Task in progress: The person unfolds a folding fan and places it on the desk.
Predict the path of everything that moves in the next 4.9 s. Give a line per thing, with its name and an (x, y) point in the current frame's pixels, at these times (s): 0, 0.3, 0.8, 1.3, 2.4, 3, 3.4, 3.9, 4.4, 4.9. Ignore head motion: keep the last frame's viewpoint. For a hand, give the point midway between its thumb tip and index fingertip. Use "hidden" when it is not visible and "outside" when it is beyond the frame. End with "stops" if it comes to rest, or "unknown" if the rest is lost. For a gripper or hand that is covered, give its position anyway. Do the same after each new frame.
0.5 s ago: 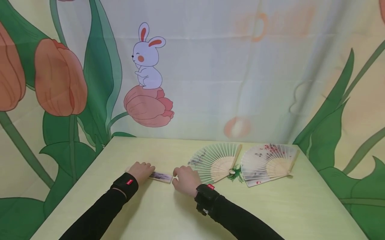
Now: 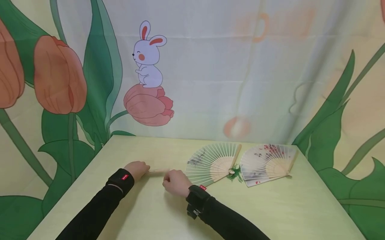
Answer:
white folding fan with blossoms and birds: (149, 171) (149, 169) (153, 164) (169, 157) (200, 144) (206, 145) (205, 145) (206, 143) stops
right hand: (165, 182) (161, 182) (161, 178) (168, 169) (201, 150) (208, 149) (207, 151) (207, 149) (210, 148) (211, 147)

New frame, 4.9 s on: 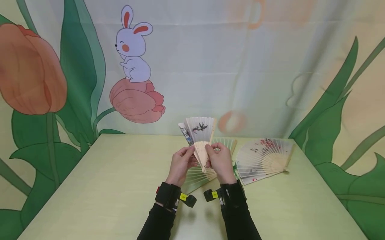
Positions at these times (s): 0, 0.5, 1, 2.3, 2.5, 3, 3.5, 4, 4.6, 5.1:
white folding fan with blossoms and birds: (199, 141) (200, 140) (200, 140) (201, 139) (201, 139) (200, 139) (203, 137) (204, 137) (205, 136) (207, 135)
right hand: (205, 146) (207, 146) (209, 145) (213, 144) (214, 144) (214, 144) (216, 143) (217, 143) (221, 142) (225, 142)

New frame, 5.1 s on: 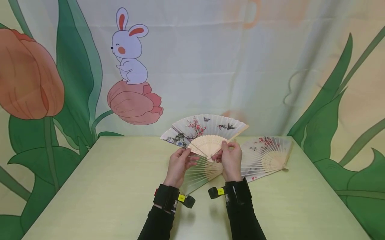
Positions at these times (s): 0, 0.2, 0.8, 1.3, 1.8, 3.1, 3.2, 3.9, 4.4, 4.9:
white folding fan with blossoms and birds: (206, 135) (206, 135) (208, 133) (213, 132) (216, 132) (166, 141) (163, 143) (149, 153) (144, 156) (142, 161)
left hand: (191, 148) (191, 148) (192, 148) (196, 150) (199, 151) (164, 161) (161, 163) (149, 170) (144, 172) (142, 173)
right hand: (223, 141) (224, 141) (228, 142) (233, 142) (237, 142) (193, 140) (189, 142) (175, 148) (169, 150) (167, 153)

